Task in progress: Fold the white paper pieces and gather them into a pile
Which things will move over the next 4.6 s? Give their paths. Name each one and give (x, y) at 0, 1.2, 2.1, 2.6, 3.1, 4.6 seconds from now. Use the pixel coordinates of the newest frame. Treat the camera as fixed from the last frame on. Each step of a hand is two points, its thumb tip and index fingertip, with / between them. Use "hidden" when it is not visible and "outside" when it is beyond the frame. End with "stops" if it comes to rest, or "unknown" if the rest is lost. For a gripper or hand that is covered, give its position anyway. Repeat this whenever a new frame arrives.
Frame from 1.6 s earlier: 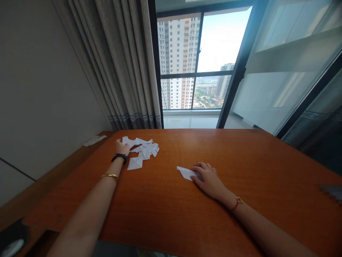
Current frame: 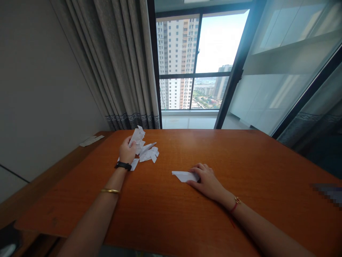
white boat-shaped folded paper: (137, 136) (166, 137) (183, 164) (188, 173) (185, 176) (184, 173)
left hand: (134, 141)/(134, 137) (154, 147)/(160, 137) (178, 175)/(180, 167) (179, 174)/(183, 173) (180, 181)/(184, 171) (178, 175)/(176, 177)
right hand: (188, 181)/(189, 173) (188, 182)/(188, 173) (191, 185)/(191, 173) (194, 188)/(192, 175) (188, 180)/(187, 171) (191, 174)/(190, 176)

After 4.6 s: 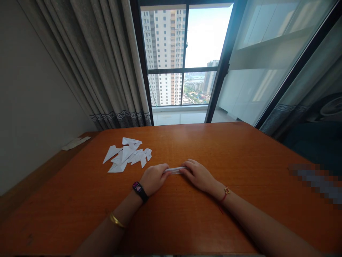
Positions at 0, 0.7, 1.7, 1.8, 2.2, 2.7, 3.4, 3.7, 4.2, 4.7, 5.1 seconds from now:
white boat-shaped folded paper: (175, 171) (174, 171) (176, 161) (174, 168) (172, 170) (176, 163) (176, 163) (175, 163) (176, 162) (176, 164) (175, 166)
white boat-shaped folded paper: (175, 169) (174, 169) (176, 157) (174, 164) (172, 166) (176, 159) (176, 159) (175, 160) (176, 160) (176, 159) hidden
left hand: (169, 171)/(168, 173) (170, 171)/(169, 172) (150, 157)/(150, 157) (145, 156)/(144, 155) (143, 157)/(142, 155) (136, 154)/(133, 152) (139, 156)/(131, 151) (138, 155)/(133, 152) (137, 155)/(135, 150) (127, 154)/(124, 151) (125, 156)/(125, 151)
right hand: (182, 169)/(182, 171) (183, 169)/(182, 171) (187, 165)/(185, 165) (185, 167)/(183, 167) (184, 170)/(182, 171) (188, 163)/(184, 163) (188, 163)/(185, 163) (188, 164)/(183, 164) (188, 165)/(183, 163) (188, 164)/(183, 162) (187, 167)/(181, 164)

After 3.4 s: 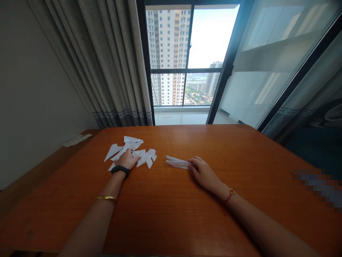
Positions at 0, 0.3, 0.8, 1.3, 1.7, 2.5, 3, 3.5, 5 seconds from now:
white boat-shaped folded paper: (130, 146) (130, 146) (130, 146) (129, 148) (130, 148) (124, 142) (129, 141) hidden (173, 163)
left hand: (140, 155)/(133, 150) (139, 154)/(134, 150) (138, 154)/(136, 149) (128, 153)/(125, 149) (126, 154)/(126, 149) (125, 147)/(124, 144) (129, 147)/(129, 146) unknown

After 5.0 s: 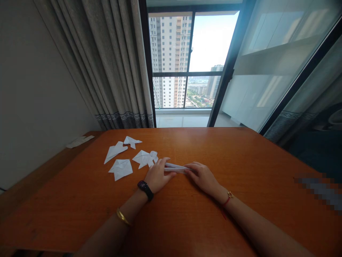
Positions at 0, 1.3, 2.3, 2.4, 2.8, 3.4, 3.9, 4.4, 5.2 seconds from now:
white boat-shaped folded paper: (176, 169) (177, 170) (177, 172) (175, 171) (177, 167) (178, 172) (178, 172) (168, 168) (183, 138)
left hand: (174, 172)/(171, 160) (173, 169)/(174, 165) (173, 172)/(171, 173) (173, 171)/(171, 168) (174, 172)/(169, 154) (173, 170)/(172, 173) (176, 170)/(174, 170) (172, 167)/(167, 170) (168, 159)/(168, 165)
right hand: (187, 170)/(183, 169) (187, 170)/(184, 170) (186, 170)/(183, 170) (187, 169)/(184, 169) (189, 167)/(186, 168) (186, 171)/(185, 174) (187, 170)/(189, 176) (176, 177)/(174, 173) (190, 138)/(189, 139)

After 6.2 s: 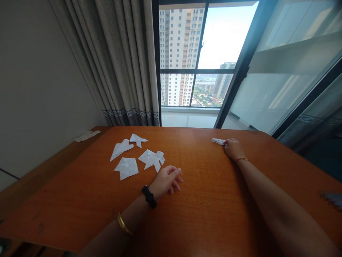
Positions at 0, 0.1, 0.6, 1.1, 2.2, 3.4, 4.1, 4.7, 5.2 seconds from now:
white bird-shaped folded papers: (159, 159) (159, 159) (159, 159) (158, 157) (182, 176) (186, 181) stops
left hand: (182, 168)/(179, 174) (182, 168)/(179, 174) (182, 169)/(178, 173) (169, 165)/(167, 167) (182, 175)/(182, 173) (185, 184)/(180, 181) (186, 184)/(186, 180) (139, 142)/(139, 140) unknown
right hand: (227, 145)/(224, 144) (227, 145)/(224, 144) (216, 140)/(217, 139) (216, 142)/(218, 136) (191, 175)/(191, 175) (191, 179)/(189, 183) (189, 182)/(189, 183) stops

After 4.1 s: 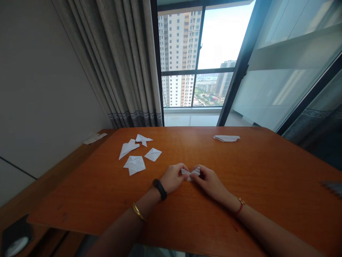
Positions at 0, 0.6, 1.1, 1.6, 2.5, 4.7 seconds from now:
white bird-shaped folded paper: (144, 140) (145, 140) (145, 143) (144, 147) (188, 169) hidden
left hand: (190, 176)/(190, 174) (144, 141)/(145, 139) unknown

